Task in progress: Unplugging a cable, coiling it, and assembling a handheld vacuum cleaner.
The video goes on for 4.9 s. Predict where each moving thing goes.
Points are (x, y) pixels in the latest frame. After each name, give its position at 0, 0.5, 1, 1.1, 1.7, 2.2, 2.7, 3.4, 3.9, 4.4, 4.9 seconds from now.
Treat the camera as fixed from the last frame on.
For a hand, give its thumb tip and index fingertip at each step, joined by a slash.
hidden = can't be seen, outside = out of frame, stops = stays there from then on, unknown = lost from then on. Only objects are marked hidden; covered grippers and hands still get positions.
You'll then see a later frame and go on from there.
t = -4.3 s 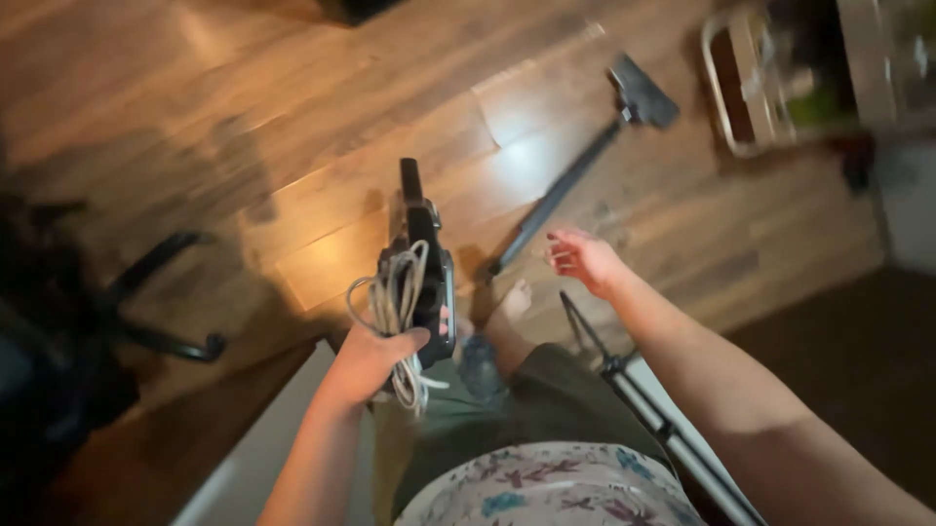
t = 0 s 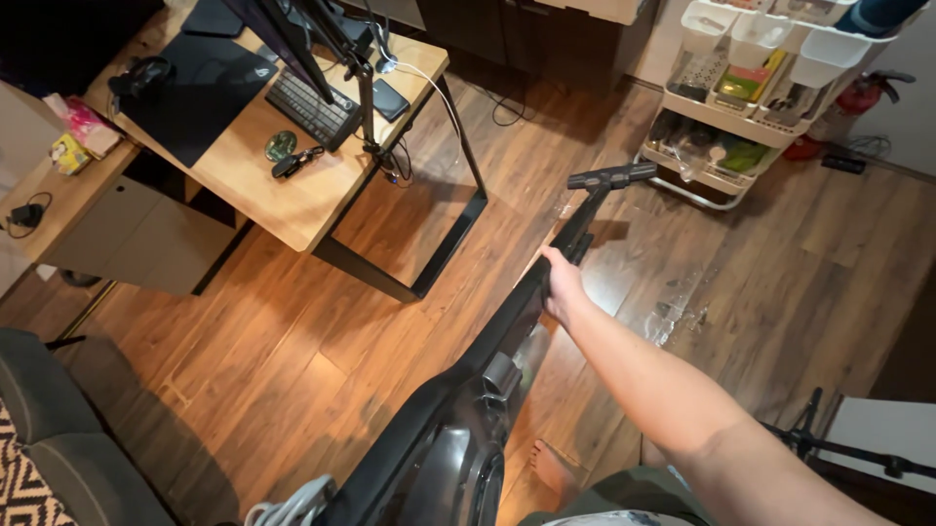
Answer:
black handheld vacuum body: (446, 431) (458, 447) (491, 416) (508, 409) (587, 379) (593, 335) (600, 317) (595, 325) stops
black vacuum wand with floor head: (579, 226) (589, 235) (688, 283) (706, 297) (771, 335) (782, 308) (785, 311) (763, 312) stops
coiled gray power cable: hidden hidden (417, 447) (432, 432) (560, 352) (568, 316) (570, 293) (607, 275) (605, 298) stops
right hand: (546, 245)/(540, 252) (558, 262)/(544, 277) (623, 299)/(618, 307) (640, 305)/(636, 312) (704, 320)/(699, 323) (694, 295)/(693, 296) (698, 287)/(696, 289) (632, 301)/(641, 292) (657, 338)/(663, 328) (690, 242)/(682, 225) (853, 204)/(792, 172)

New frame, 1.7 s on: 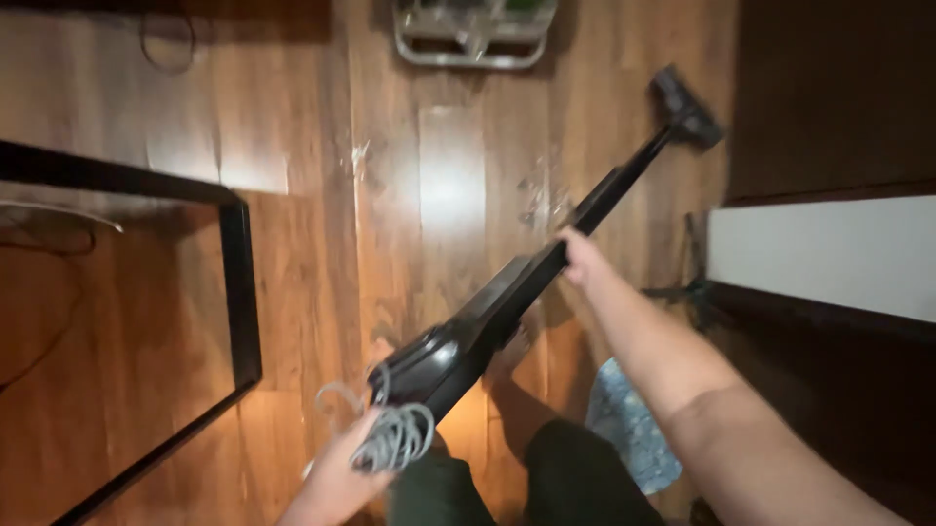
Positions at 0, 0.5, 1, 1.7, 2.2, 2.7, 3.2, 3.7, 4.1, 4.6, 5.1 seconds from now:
black handheld vacuum body: (456, 348) (445, 269) (444, 243) (442, 255) stops
black vacuum wand with floor head: (622, 178) (621, 134) (625, 137) (604, 146) stops
coiled gray power cable: (389, 434) (393, 310) (382, 270) (423, 202) (434, 239) stops
left hand: (394, 470)/(388, 410) (389, 326)/(392, 290) (377, 290)/(374, 254) (426, 214)/(416, 191) (443, 262)/(428, 241) (335, 338)/(344, 297) unknown
right hand: (555, 229)/(552, 234) (533, 183)/(532, 183) (534, 171)/(533, 172) (464, 249)/(470, 230) (511, 298)/(513, 280) (489, 296)/(462, 238) unknown

